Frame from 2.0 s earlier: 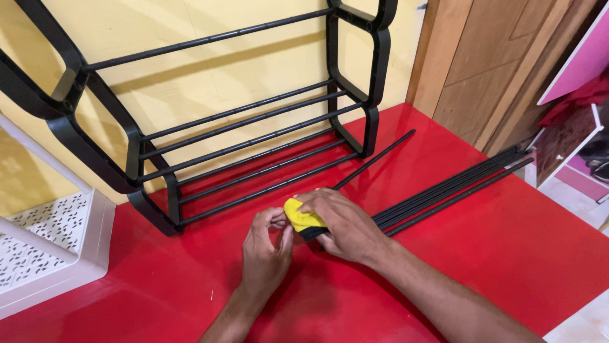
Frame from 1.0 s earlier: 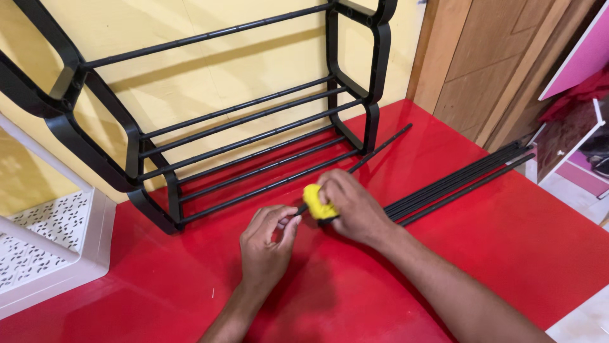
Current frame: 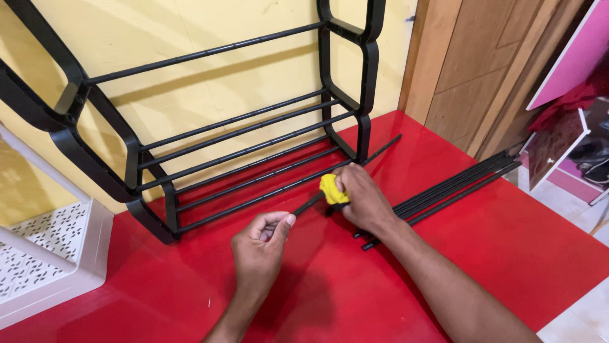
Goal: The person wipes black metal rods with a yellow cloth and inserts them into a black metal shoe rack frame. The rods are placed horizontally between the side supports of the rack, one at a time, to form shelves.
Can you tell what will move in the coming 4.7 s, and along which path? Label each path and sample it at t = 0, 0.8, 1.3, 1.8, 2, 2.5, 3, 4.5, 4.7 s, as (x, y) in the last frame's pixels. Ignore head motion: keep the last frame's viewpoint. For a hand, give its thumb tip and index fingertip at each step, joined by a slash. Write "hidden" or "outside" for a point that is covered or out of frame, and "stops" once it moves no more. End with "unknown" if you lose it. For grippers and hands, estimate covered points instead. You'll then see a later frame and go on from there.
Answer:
yellow cloth with black trim: (333, 191) (320, 200) (331, 192) (331, 194) (321, 204) (307, 220) (311, 221) (347, 191) (349, 186)
black metal rod: (338, 183) (347, 173) (342, 183) (343, 182) (341, 182) (288, 225) (283, 231) (201, 241) (184, 215)
left hand: (290, 218)/(288, 215) (285, 234)/(286, 210) (292, 227)/(283, 216) (282, 225)/(274, 224) (277, 225)/(268, 230) (292, 227)/(284, 224) (281, 233)/(285, 219) (246, 207)/(243, 191) (236, 181)/(235, 157)
right hand: (343, 198)/(340, 185) (334, 208)/(328, 196) (340, 202)/(337, 189) (340, 200)/(337, 193) (332, 202)/(332, 199) (319, 217)/(316, 213) (327, 228)/(319, 215) (354, 201)/(350, 177) (356, 187)/(354, 168)

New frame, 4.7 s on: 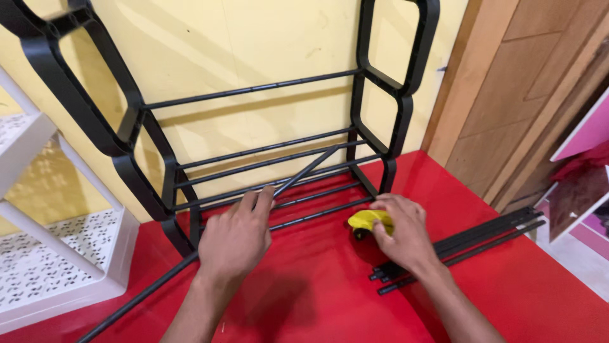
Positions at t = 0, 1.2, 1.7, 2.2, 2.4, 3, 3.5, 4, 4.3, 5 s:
black metal rod: (214, 244) (227, 100) (238, 102) (240, 103) (242, 105) (246, 79) (230, 83) (236, 89) (233, 86) (232, 83)
left hand: (264, 212)/(265, 189) (307, 91)/(288, 96) (312, 95)/(293, 98) (315, 96)/(297, 99) (318, 97)/(300, 98) (155, 110)/(140, 95) (118, 147)/(93, 126) (116, 144)/(96, 130) (119, 142)/(96, 128) (118, 142)/(92, 121)
right hand: (377, 225)/(376, 206) (401, 60)/(394, 67) (383, 71)/(376, 77) stops

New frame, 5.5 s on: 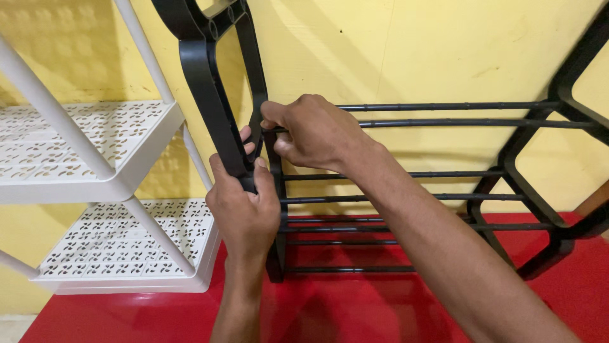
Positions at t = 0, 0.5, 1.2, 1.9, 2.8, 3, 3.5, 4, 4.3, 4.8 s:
yellow cloth with black trim: (521, 327) (521, 327) (521, 327) (521, 327) (521, 327) (521, 327) (521, 327) (521, 327) (506, 311) (520, 291)
black metal rod: (425, 123) (426, 127) (409, 133) stops
left hand: (259, 161)/(241, 132) (259, 162)/(240, 134) (258, 162)/(240, 136) (257, 165)/(241, 139) (254, 185)/(240, 138) (255, 182)/(243, 136) (256, 183)/(245, 137) (265, 186)/(223, 151) (334, 266)/(335, 248) outside
right hand: (284, 144)/(276, 127) (287, 146)/(274, 128) (298, 109)/(290, 99) (298, 116)/(288, 111) (538, 111)/(559, 107) (538, 114)/(557, 114) (535, 101)/(556, 108) (521, 140)/(525, 119) (489, 297)/(488, 260) (535, 304)/(538, 279)

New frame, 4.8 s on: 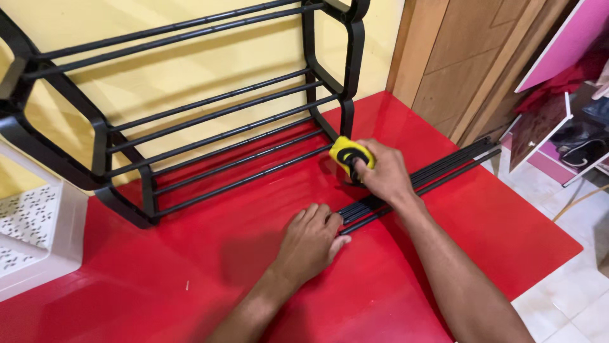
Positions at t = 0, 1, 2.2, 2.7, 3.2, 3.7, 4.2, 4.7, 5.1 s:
yellow cloth with black trim: (350, 158) (334, 155) (301, 179) (304, 181) (300, 187) (298, 189) (291, 193) (296, 186) (292, 190)
black metal rod: (423, 190) (360, 141) (338, 156) (337, 160) stops
left hand: (346, 241)/(337, 225) (284, 197)/(284, 201) (283, 198)/(269, 186) (286, 201)/(276, 190) (287, 201)/(273, 187) (285, 199)/(278, 183) (279, 193)/(279, 191) stops
right hand: (357, 162)/(357, 143) (340, 164)/(341, 143) (315, 193)/(302, 174) (315, 196)/(303, 175) (315, 200)/(305, 181) (312, 201)/(304, 183) (308, 204)/(299, 189) (315, 196)/(306, 179) (311, 199)/(299, 180)

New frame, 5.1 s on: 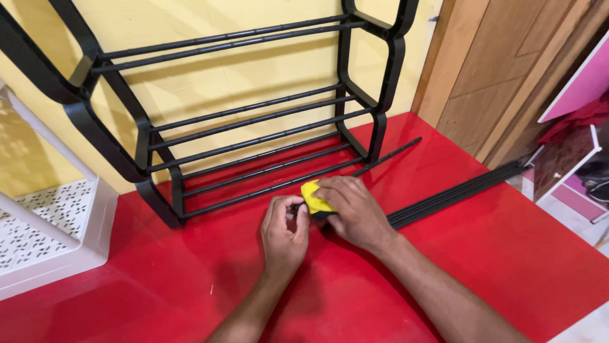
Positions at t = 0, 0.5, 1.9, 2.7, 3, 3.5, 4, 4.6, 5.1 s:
yellow cloth with black trim: (318, 199) (316, 204) (322, 198) (370, 163) (323, 197) (333, 195) (328, 199) (344, 186) (346, 183)
black metal rod: (357, 173) (354, 178) (368, 148) (352, 170) (349, 176) (348, 179) (335, 188) (325, 193) (317, 196)
left hand: (304, 206)/(299, 199) (308, 218)/(302, 199) (302, 210)/(298, 215) (293, 211)/(294, 192) (303, 209)/(298, 193) (309, 208)/(300, 197) (306, 210)/(300, 203) (307, 212)/(304, 196) (304, 216)/(309, 192)
right hand: (333, 211)/(324, 191) (334, 216)/(317, 193) (332, 210)/(321, 192) (369, 181)/(363, 153) (337, 210)/(323, 184) (340, 211)/(329, 186) (337, 210)/(326, 189) (355, 205)/(344, 176) (356, 199)/(346, 172)

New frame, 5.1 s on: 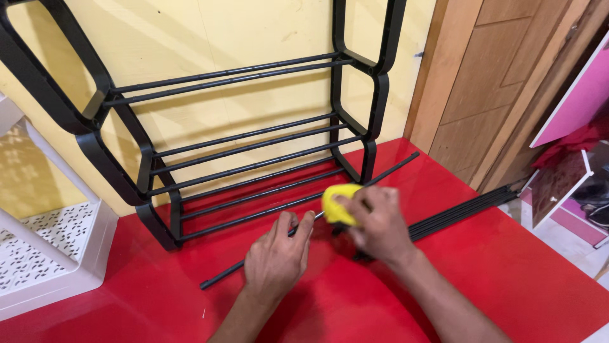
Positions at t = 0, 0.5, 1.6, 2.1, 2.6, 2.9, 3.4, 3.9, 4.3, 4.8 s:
yellow cloth with black trim: (342, 206) (329, 215) (351, 191) (356, 187) (350, 193) (388, 175) (398, 173) (391, 175) stops
black metal rod: (313, 218) (305, 222) (278, 226) (273, 227) (273, 227) (276, 228) (281, 227) (275, 228) (269, 228) (274, 233)
left hand: (301, 237)/(306, 214) (303, 235)/(302, 212) (297, 226)/(294, 209) (297, 222)/(291, 213) (297, 224)/(290, 210) (299, 224)/(291, 211) (298, 225)/(283, 228) (297, 224)/(283, 221) (298, 221)/(283, 217) (300, 226)/(285, 227)
right hand: (352, 221)/(341, 195) (340, 226)/(329, 208) (364, 209)/(356, 180) (369, 204)/(364, 177) (361, 208)/(357, 180) (385, 189)/(390, 159) (393, 185)/(399, 158) (385, 189)/(390, 161) stops

